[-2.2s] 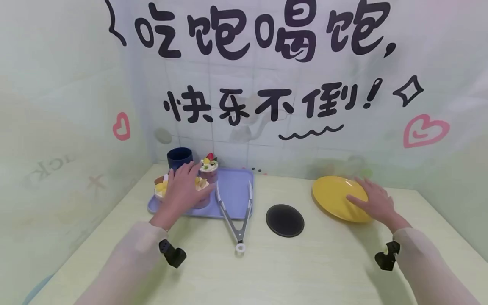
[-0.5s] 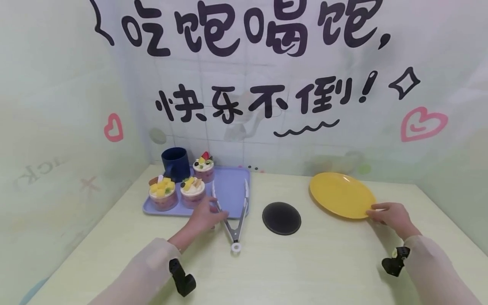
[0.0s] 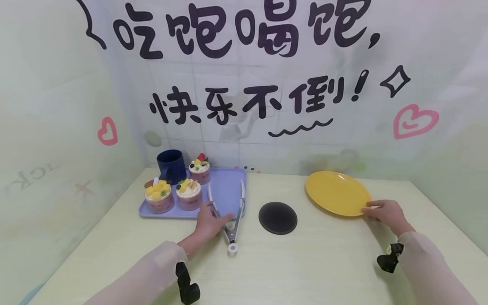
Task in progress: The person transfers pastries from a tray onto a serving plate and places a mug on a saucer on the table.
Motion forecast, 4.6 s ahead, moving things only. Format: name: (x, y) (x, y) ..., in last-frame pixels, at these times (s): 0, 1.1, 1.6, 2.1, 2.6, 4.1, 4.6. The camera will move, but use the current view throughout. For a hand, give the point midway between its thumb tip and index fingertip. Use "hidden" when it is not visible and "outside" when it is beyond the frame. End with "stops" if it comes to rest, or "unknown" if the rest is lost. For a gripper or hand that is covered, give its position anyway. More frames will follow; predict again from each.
grey and white tongs: (229, 216) (227, 215) (222, 211) (217, 208) (215, 207) (208, 199) (195, 195)
left hand: (215, 208) (217, 214) (211, 212) (205, 212) (201, 210) (193, 203) (182, 200)

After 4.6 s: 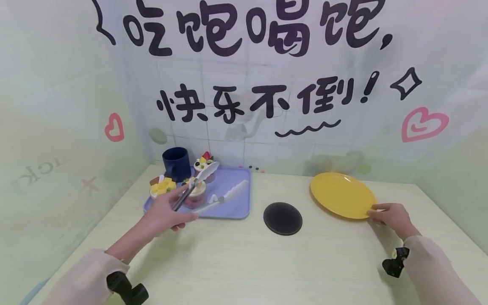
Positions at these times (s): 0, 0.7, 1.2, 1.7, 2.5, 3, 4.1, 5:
grey and white tongs: (201, 194) (182, 193) (177, 195) (181, 197) (183, 202) (184, 204) (185, 209) (182, 209)
left hand: (188, 199) (167, 196) (163, 201) (165, 202) (171, 208) (172, 210) (170, 218) (168, 217)

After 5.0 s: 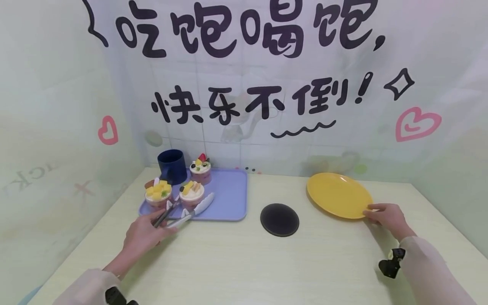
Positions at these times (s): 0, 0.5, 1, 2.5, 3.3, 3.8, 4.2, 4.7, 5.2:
grey and white tongs: (178, 210) (183, 211) (188, 208) (220, 197) (240, 195) (251, 196) (260, 196) (272, 196) (283, 195)
cream cupcake with mixed fruit pieces: (192, 196) (198, 196) (203, 193) (237, 182) (256, 182) (267, 184) (276, 184) (287, 183) (298, 184)
left hand: (163, 219) (169, 219) (173, 215) (207, 202) (227, 199) (237, 201) (246, 201) (258, 200) (271, 200)

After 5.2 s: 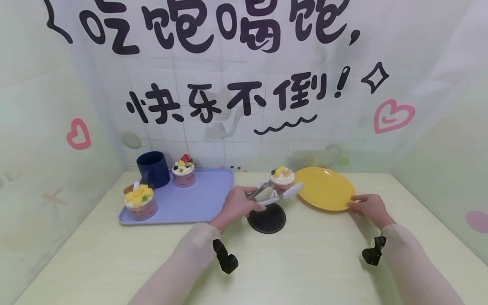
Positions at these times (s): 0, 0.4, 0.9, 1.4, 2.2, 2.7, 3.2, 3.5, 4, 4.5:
grey and white tongs: (268, 191) (278, 188) (283, 185) (289, 182) (298, 181) (303, 181) (305, 180) stops
cream cupcake with mixed fruit pieces: (283, 180) (291, 177) (294, 174) (300, 171) (308, 171) (313, 173) (316, 172) stops
left hand: (256, 197) (266, 195) (270, 191) (276, 189) (286, 190) (291, 188) (294, 188) stops

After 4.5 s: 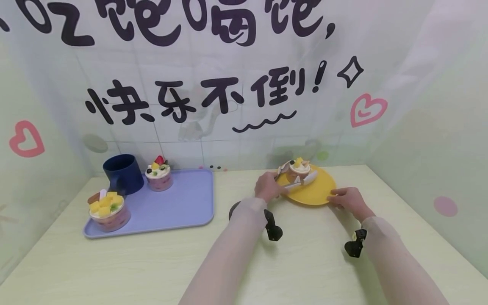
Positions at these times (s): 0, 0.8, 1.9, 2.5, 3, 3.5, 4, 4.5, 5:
grey and white tongs: (290, 176) (285, 175) (279, 172) (273, 172) (269, 174) (265, 177) (256, 180) (243, 184) (230, 187)
left hand: (278, 183) (274, 184) (265, 184) (261, 181) (257, 182) (253, 185) (241, 187) (228, 190) (215, 194)

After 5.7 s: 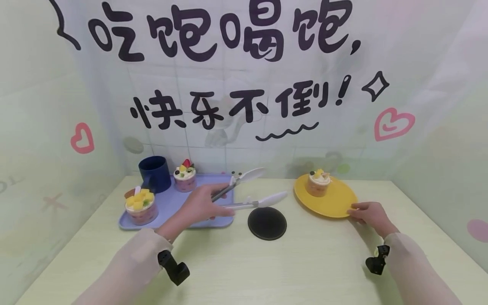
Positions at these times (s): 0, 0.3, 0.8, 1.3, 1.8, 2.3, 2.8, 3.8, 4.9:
grey and white tongs: (243, 192) (237, 194) (225, 195) (214, 197) (205, 197) (195, 197) (183, 198) (160, 201) (134, 202)
left hand: (226, 199) (222, 201) (210, 201) (198, 202) (188, 201) (178, 202) (167, 205) (142, 207) (114, 209)

